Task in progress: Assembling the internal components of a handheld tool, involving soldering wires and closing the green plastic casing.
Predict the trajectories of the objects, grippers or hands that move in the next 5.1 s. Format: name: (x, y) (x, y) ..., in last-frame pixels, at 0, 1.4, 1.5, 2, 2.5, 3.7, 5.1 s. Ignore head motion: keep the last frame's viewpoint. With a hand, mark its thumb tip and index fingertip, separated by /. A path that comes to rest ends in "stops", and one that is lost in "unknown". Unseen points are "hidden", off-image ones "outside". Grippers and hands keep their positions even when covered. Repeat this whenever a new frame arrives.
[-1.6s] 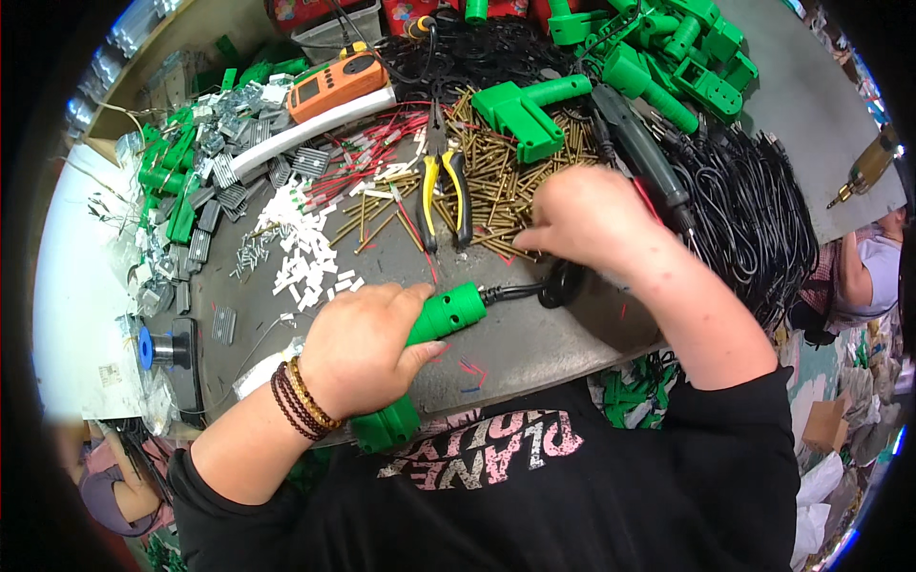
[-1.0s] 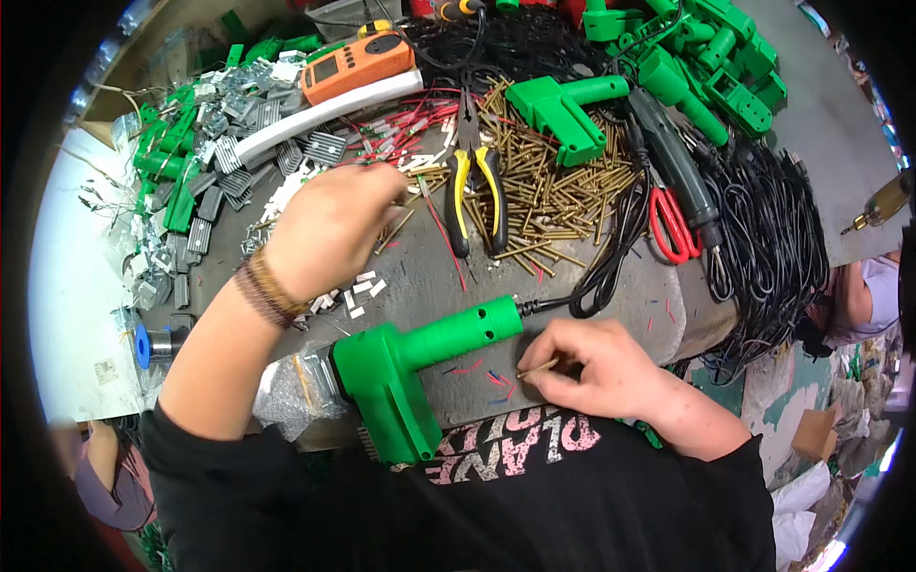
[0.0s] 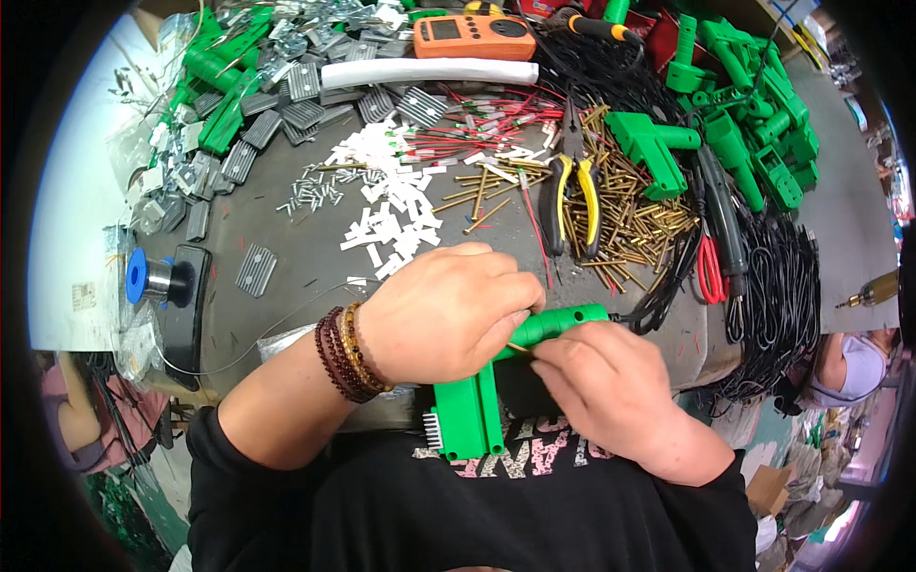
green corded tool with bubble-wrapped plate: (469, 365) (446, 348) (446, 348) (446, 348) (446, 348) (446, 348) (455, 352)
black electric screwdriver: (721, 212) (721, 212) (721, 212) (721, 212) (721, 212) hidden (781, 203)
small silver screw: hidden (300, 181) (322, 207) (474, 367) (449, 279) (449, 299) hidden
left hand: (509, 321)/(521, 309) (291, 194)/(278, 194) (330, 231)/(316, 227) (450, 415)/(439, 392) (428, 452)/(436, 444) (265, 205)/(256, 202) (531, 362)/(559, 308)
right hand: (551, 379)/(545, 362) (496, 422)/(473, 412) (517, 458)/(488, 449) (463, 403)/(468, 379) (480, 292)/(452, 286) (350, 169)/(352, 155) (781, 196)/(772, 176)

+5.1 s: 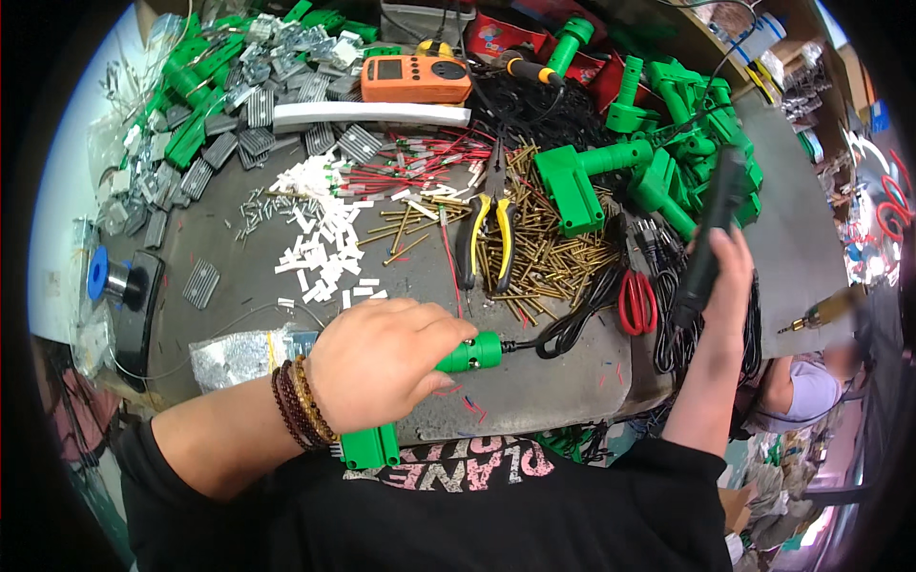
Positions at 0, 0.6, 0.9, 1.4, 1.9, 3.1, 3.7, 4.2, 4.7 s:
black electric screwdriver: (711, 236) (673, 387) (665, 379) (646, 370) (638, 367) (698, 415) (676, 396) (655, 374) (644, 373)
left hand: (442, 386)/(467, 337) (452, 376)/(464, 331) (467, 366)/(466, 323) (457, 372)/(468, 326) (460, 371)/(473, 326) (474, 420)/(476, 403) (459, 358)/(476, 323) (448, 369)/(466, 323) (446, 369)/(466, 325)
right hand: (711, 229)/(707, 210) (670, 486)/(653, 312) (671, 483)/(667, 269) (656, 473)/(635, 263) (678, 458)/(652, 261) (748, 486)/(763, 344) (726, 482)/(740, 330) (648, 493)/(653, 284) (656, 491)/(665, 296)

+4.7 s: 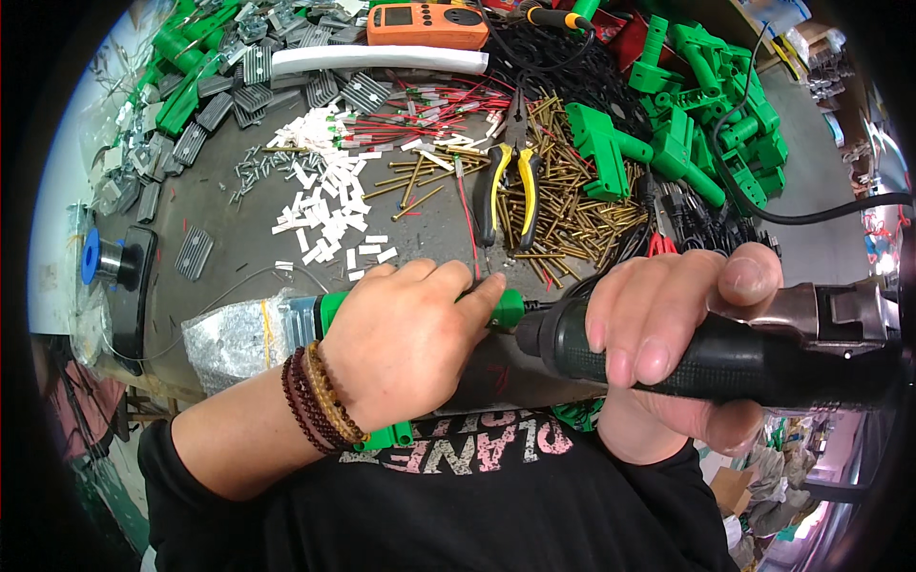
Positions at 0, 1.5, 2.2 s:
green corded tool with bubble-wrapped plate: (372, 333) (382, 336) (392, 325)
black electric screwdriver: (716, 350) (673, 318) (665, 274)
right hand: (715, 485)/(755, 260) (678, 458)/(632, 275) (720, 378)/(613, 204)

